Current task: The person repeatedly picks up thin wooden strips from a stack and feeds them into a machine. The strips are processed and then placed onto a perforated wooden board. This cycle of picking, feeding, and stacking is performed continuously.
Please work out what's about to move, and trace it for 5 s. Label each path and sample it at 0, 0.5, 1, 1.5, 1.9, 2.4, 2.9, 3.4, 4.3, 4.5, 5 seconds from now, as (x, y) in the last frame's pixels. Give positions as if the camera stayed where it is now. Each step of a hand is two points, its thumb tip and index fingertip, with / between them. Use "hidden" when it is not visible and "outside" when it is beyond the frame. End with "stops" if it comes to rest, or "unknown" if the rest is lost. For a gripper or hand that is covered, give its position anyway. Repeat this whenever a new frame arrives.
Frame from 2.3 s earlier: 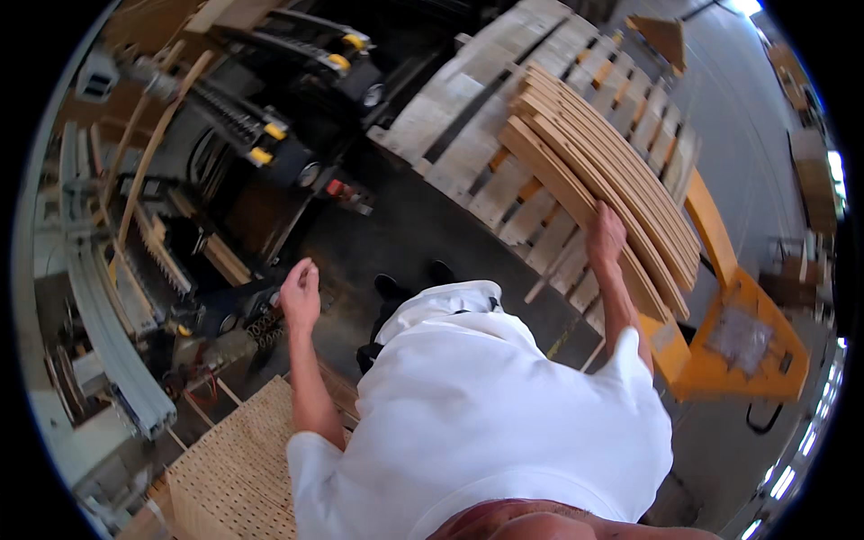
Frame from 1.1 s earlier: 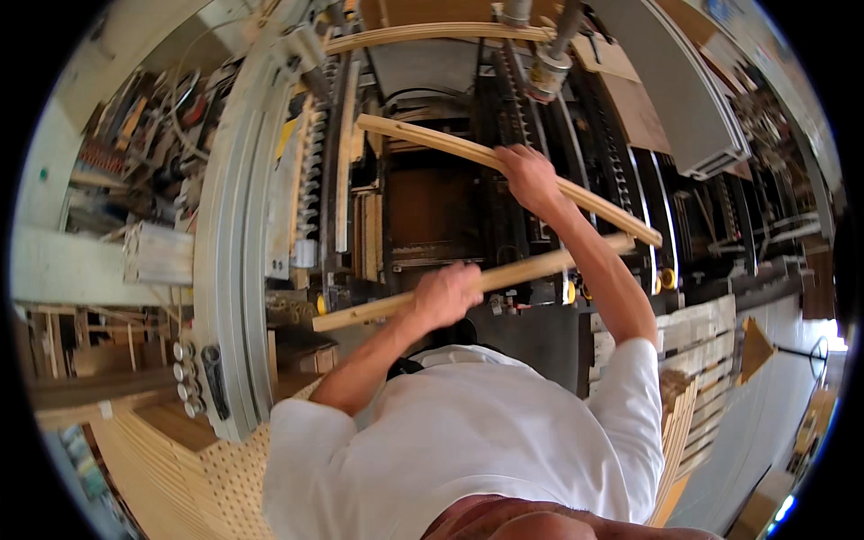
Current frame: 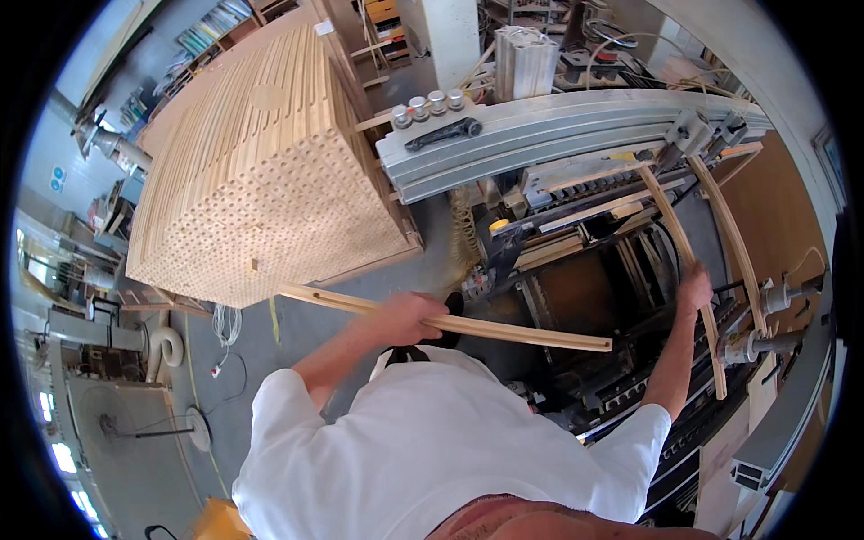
curved wooden strip: (445, 323) (229, 193) (146, 199) (183, 158) hidden hidden hidden hidden hidden hidden hidden
curved wooden strip: (694, 274) (696, 271) (701, 279) (701, 279) (701, 279) (701, 279) (701, 279) (698, 288) (520, 355) (492, 340) (460, 322)
curved wooden strip: hidden hidden hidden hidden hidden hidden outside (509, 521) (689, 288) (692, 284) (691, 273)
left hand: (437, 336)/(444, 317) (203, 299)/(201, 272) (157, 170)/(155, 177) (203, 121)/(203, 135) (152, 133)/(160, 120) (387, 399)/(398, 393) (490, 402)/(499, 395) (682, 292)/(701, 275) (497, 356)/(511, 344) (472, 347)/(481, 332) (450, 334)/(453, 317)
right hand: (689, 265)/(697, 263) (692, 253)/(706, 251) (487, 291)/(492, 284) (448, 388)/(449, 394) (443, 415)/(456, 414) outside outside (468, 537)/outside (692, 297)/(696, 291) (699, 291)/(700, 289) (699, 283)/(700, 284)

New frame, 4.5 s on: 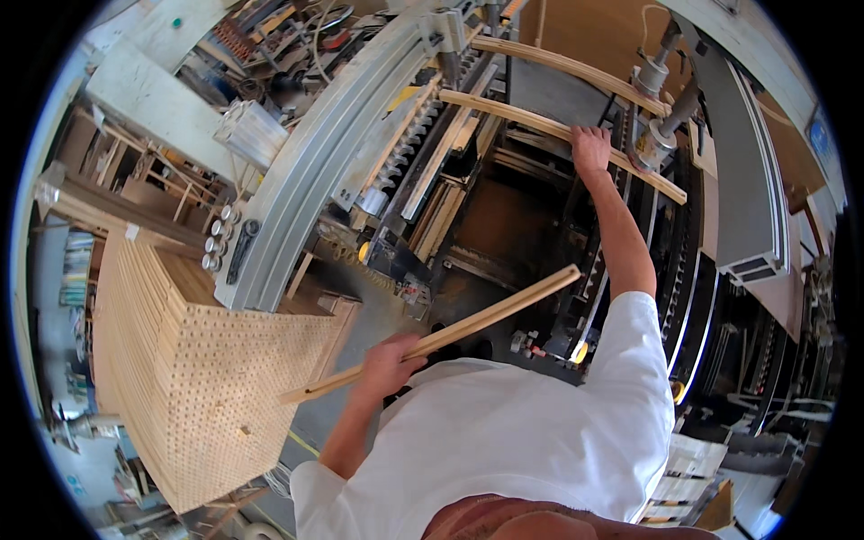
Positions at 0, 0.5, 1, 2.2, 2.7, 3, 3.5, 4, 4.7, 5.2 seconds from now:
curved wooden strip: (432, 343) (396, 352) (192, 393) hidden hidden hidden hidden hidden hidden hidden
curved wooden strip: (570, 134) (561, 126) (568, 119) (558, 106) (558, 106) (558, 106) (558, 106) (560, 144) (440, 330) (414, 349)
curved wooden strip: hidden hidden hidden hidden hidden outside (571, 522) (612, 411) (571, 152) (563, 131)
left hand: (425, 360)/(421, 343) (399, 367)/(391, 352) (217, 453)/(210, 437) (102, 386)/(98, 383) (350, 408)/(354, 390) (464, 418)/(470, 404) (534, 241)/(536, 219) (556, 158)/(561, 138) (433, 342)/(437, 322) (419, 361)/(412, 346)
right hand: (575, 136)/(575, 133) (570, 129)/(572, 129) (558, 121)/(565, 111) (455, 385)/(461, 375) (553, 502)/(566, 500) outside (557, 533)/(569, 531) (603, 435)/(617, 424) (560, 148)/(556, 139) (555, 130)/(558, 127)

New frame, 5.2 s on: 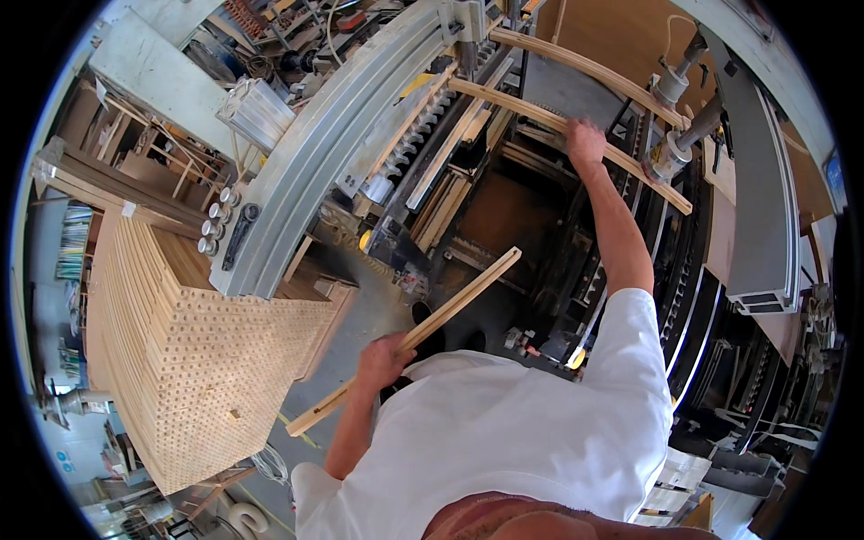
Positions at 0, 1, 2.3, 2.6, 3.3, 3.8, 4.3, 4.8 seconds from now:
curved wooden strip: (409, 342) (336, 365) (138, 364) hidden hidden hidden hidden hidden
curved wooden strip: (578, 132) (578, 130) (589, 141) (589, 141) (589, 141) (589, 141) (560, 168) (452, 325)
curved wooden strip: hidden hidden hidden hidden outside (561, 505) (613, 379) (576, 168)
left hand: (413, 355)/(408, 339) (320, 408)/(307, 387) (115, 346)/(123, 351) (97, 368)/(95, 354) (447, 432)/(453, 422) (550, 193)/(553, 170) (563, 189)/(569, 170) (453, 340)/(466, 319)
right hand: (569, 130)/(572, 128) (565, 122)/(575, 110) (437, 408)/(442, 400) (472, 435)/(482, 426) outside (541, 518)/(555, 515) (605, 402)/(616, 383) (565, 158)/(557, 144)

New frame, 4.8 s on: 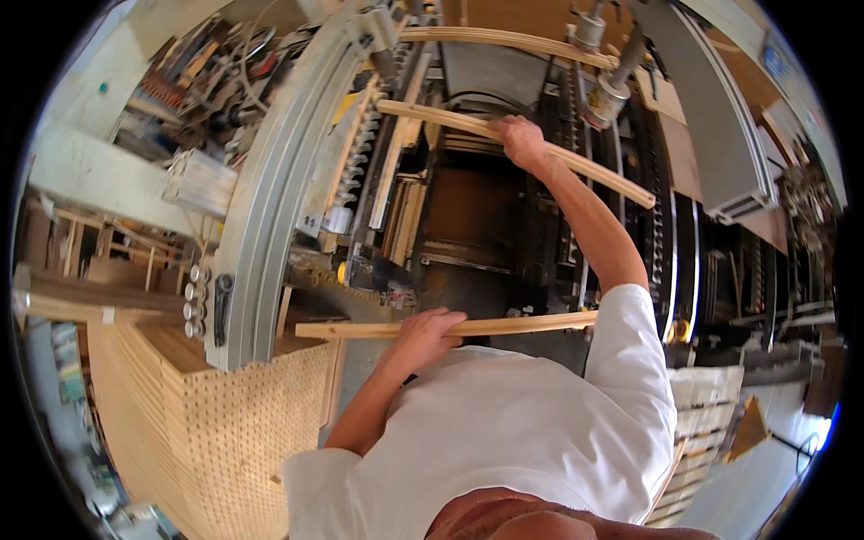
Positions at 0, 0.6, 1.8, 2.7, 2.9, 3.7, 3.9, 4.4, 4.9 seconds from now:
curved wooden strip: (452, 328) (418, 347) (181, 533) hidden hidden hidden hidden hidden hidden
curved wooden strip: (521, 139) (511, 104) (500, 88) (500, 88) (500, 88) (500, 88) (500, 88) (506, 104) (483, 288)
curved wooden strip: hidden hidden hidden hidden hidden (606, 521) (623, 509) (623, 405) (577, 199)
left hand: (459, 341)/(464, 318) (420, 370)/(408, 351) (159, 514)/(169, 519) (126, 476)/(129, 478) (105, 470)/(100, 456) (487, 374)/(486, 362) (502, 300)/(499, 287) (510, 121)/(510, 89) (502, 307)/(500, 290)
right hand: (508, 133)/(496, 122) (498, 103)/(500, 100) (393, 237)/(392, 225) (465, 373)/(468, 361) (526, 401)/(530, 390) (602, 528)/(613, 525) (615, 520)/(626, 517) (621, 423)/(636, 407) (565, 199)/(558, 177)

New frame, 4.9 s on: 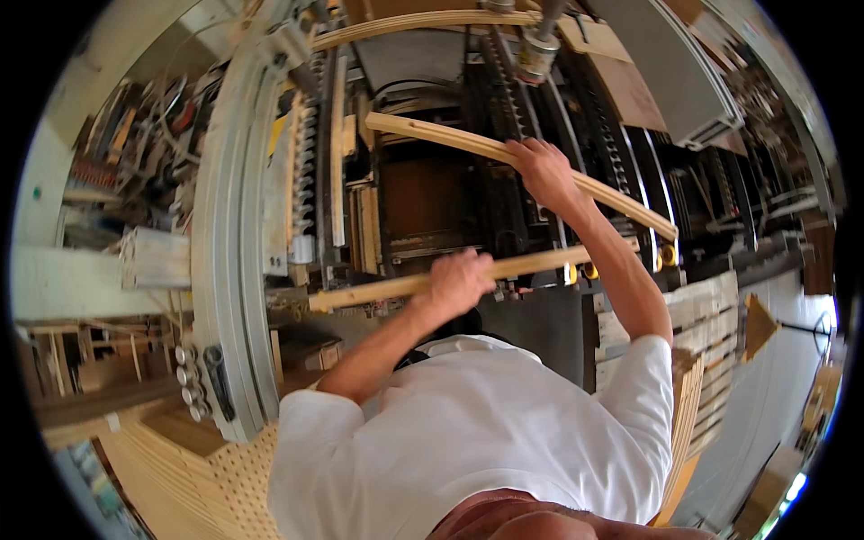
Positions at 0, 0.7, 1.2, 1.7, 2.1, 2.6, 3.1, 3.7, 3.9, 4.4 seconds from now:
curved wooden strip: (466, 274) (427, 352) (403, 372) outside outside outside hidden hidden hidden hidden
curved wooden strip: (533, 161) (440, 84) (446, 82) (434, 84) stops
curved wooden strip: hidden hidden hidden hidden hidden hidden hidden (647, 450) (648, 447) (658, 397)
left hand: (490, 287)/(483, 271) (434, 374)/(418, 359) (416, 403)/(395, 394) outside outside outside outside (518, 400)/(516, 389) (518, 359)/(515, 348) (467, 162)/(459, 146)
right hand: (523, 164)/(511, 144) (426, 87)/(422, 82) (427, 85)/(421, 80) (390, 106)/(390, 88) (345, 277)/(338, 267) (414, 339)/(413, 331) (529, 374)/(530, 364) (642, 460)/(655, 455) (645, 463)/(654, 459) (652, 427)/(661, 418)

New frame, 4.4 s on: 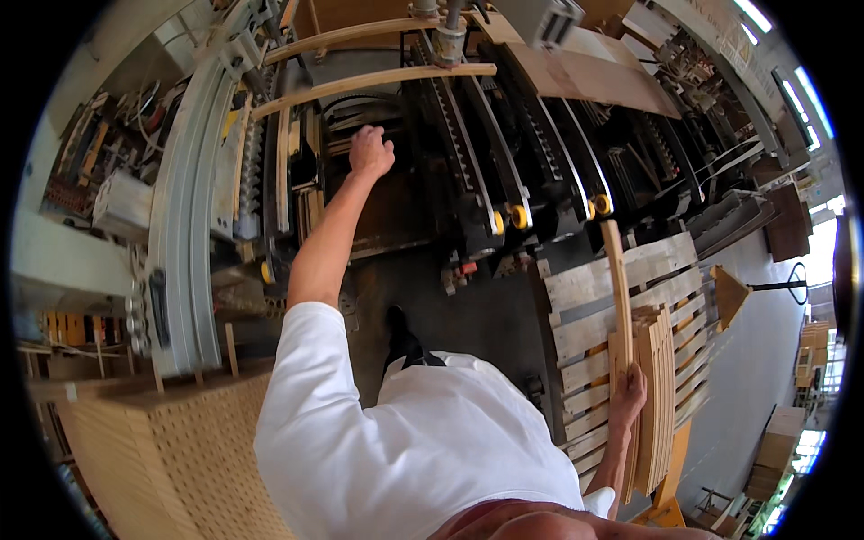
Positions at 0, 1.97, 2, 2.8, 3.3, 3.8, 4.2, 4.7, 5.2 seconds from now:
curved wooden strip: (371, 78) (329, 360) (325, 372) outside outside hidden hidden hidden hidden
curved wooden strip: (625, 344) (371, 79) (371, 79) (362, 84) (362, 84) (362, 84) (362, 84) (362, 84) (368, 79)
curved wooden strip: hidden hidden hidden hidden hidden hidden hidden (634, 391) (585, 283)
left hand: (389, 143)/(382, 131) (343, 410)/(322, 401) (340, 420)/(319, 412) outside outside unknown
right hand: (625, 375)/(633, 364) (370, 78)/(367, 77) (370, 78)/(368, 76) (302, 256)/(298, 250) (382, 314)/(380, 304) (489, 331)/(489, 319) (622, 387)/(630, 380) (632, 405)/(638, 397) (590, 308)/(594, 285)

